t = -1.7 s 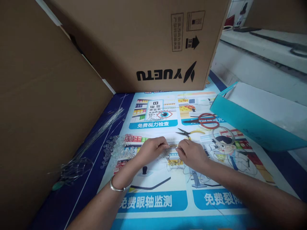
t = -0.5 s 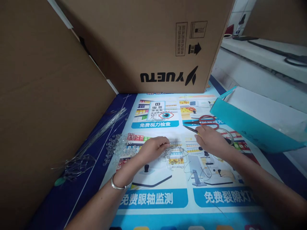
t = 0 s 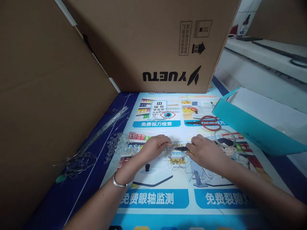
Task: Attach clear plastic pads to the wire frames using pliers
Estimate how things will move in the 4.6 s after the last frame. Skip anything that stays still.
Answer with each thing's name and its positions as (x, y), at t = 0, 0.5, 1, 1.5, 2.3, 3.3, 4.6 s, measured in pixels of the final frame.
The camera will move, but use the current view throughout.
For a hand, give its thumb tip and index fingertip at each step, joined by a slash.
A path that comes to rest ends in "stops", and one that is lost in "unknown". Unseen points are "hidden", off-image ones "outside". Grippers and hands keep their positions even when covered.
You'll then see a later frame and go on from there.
right hand: (187, 152)/(190, 149) (186, 153)/(189, 149) (187, 158)/(189, 155) (185, 153)/(185, 150) (187, 152)/(186, 149) (186, 149)/(184, 145) (185, 150)/(184, 146)

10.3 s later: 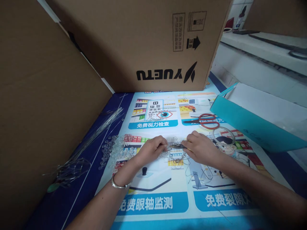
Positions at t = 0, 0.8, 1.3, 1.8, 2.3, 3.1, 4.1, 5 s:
yellow-handled pliers: (182, 146) (181, 146) (181, 146) (181, 146) (193, 139) hidden hidden hidden
left hand: (164, 146)/(166, 147) (163, 147)/(167, 150) (163, 147)/(167, 150) (163, 147)/(167, 150) (165, 147)/(169, 147) (170, 149)/(170, 150) (173, 147)/(175, 146) (174, 145)/(175, 146)
right hand: (185, 150)/(184, 146) (184, 149)/(182, 145) (184, 149)/(182, 146) (184, 149)/(183, 146) (196, 143)/(193, 139) (185, 151)/(179, 148) (181, 146)/(180, 147) (180, 147)/(180, 146)

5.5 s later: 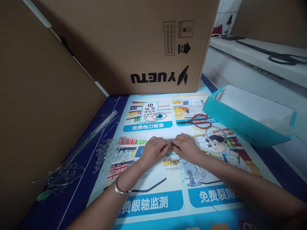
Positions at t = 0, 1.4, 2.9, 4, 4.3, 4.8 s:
left hand: (168, 146)/(169, 146) (170, 146)/(168, 149) (169, 147)/(171, 148) (169, 150)/(169, 150) (171, 150)/(171, 148) (170, 145)/(170, 148)

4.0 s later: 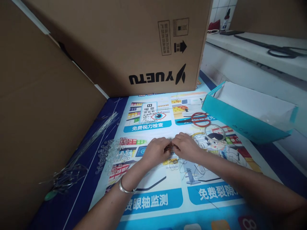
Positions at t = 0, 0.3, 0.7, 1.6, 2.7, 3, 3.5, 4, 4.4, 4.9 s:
yellow-handled pliers: hidden hidden hidden hidden hidden hidden (189, 140) (191, 140) (185, 149) (183, 150)
right hand: (176, 146)/(175, 146) (176, 147)/(175, 146) (175, 146)/(175, 146) (176, 145)/(176, 147) (176, 146)/(176, 148) (177, 146)/(176, 144) (193, 146)/(190, 136) (194, 144)/(194, 140) (187, 153)/(189, 150) (187, 152)/(188, 151)

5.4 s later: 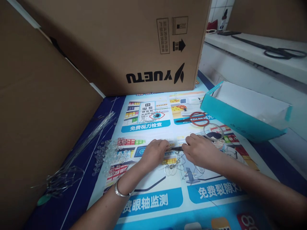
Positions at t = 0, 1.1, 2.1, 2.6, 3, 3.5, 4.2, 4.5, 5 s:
yellow-handled pliers: (181, 149) (182, 148) (182, 149) (181, 151) (181, 149) (180, 150) (181, 150) (181, 149) (178, 156)
left hand: (167, 147)/(167, 148) (168, 147)/(167, 149) (167, 148)/(167, 148) (167, 153)/(168, 154) (167, 152)/(169, 154) (166, 151)/(168, 154) (165, 150)/(169, 153) (166, 149)/(168, 150) (159, 142)/(161, 144)
right hand: (186, 150)/(188, 151) (186, 150)/(186, 149) (187, 151)/(188, 150) (187, 151)/(188, 151) (186, 151)/(187, 150) (185, 152)/(187, 151) (185, 151)/(187, 151) (185, 152)/(186, 150) (184, 158)/(183, 157)

